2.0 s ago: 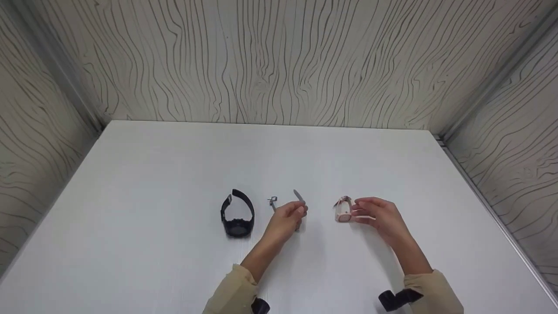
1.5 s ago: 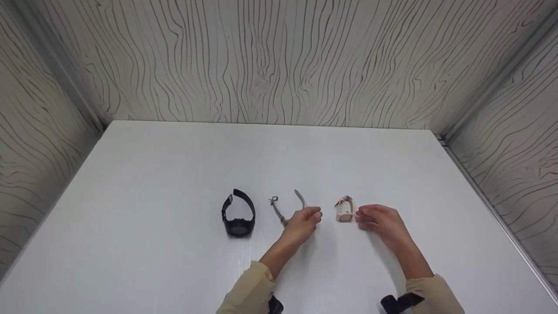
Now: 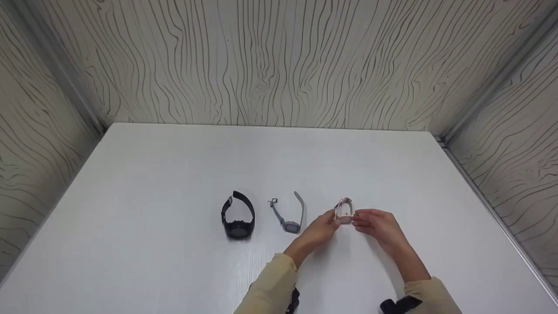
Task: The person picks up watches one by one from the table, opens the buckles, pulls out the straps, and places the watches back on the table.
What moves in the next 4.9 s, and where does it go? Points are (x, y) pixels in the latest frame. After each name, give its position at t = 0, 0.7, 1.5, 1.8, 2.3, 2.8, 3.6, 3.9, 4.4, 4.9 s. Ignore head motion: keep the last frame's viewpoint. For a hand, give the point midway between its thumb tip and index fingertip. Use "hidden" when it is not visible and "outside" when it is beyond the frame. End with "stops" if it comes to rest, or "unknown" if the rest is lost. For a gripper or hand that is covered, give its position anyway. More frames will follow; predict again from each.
pink wristwatch: (344, 213) (345, 213) (343, 212) (340, 209) (331, 205) (319, 207) (311, 209) (309, 212) (306, 216) (305, 218)
left hand: (346, 222) (347, 222) (342, 223) (339, 220) (332, 216) (319, 218) (308, 216) (310, 220) (309, 223) (307, 226)
right hand: (363, 221) (362, 221) (360, 219) (357, 215) (349, 212) (337, 215) (327, 218) (323, 219) stops

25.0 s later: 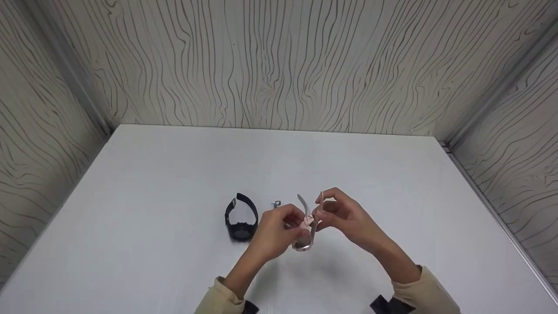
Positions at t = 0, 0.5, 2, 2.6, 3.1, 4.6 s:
pink wristwatch: (308, 228) (307, 228) (309, 223) (310, 222) (313, 225) (319, 226)
left hand: (313, 233) (313, 231) (308, 221) (305, 220) (307, 223) (312, 221)
right hand: (324, 218) (319, 226) (324, 227) (327, 226) (329, 228) (335, 227)

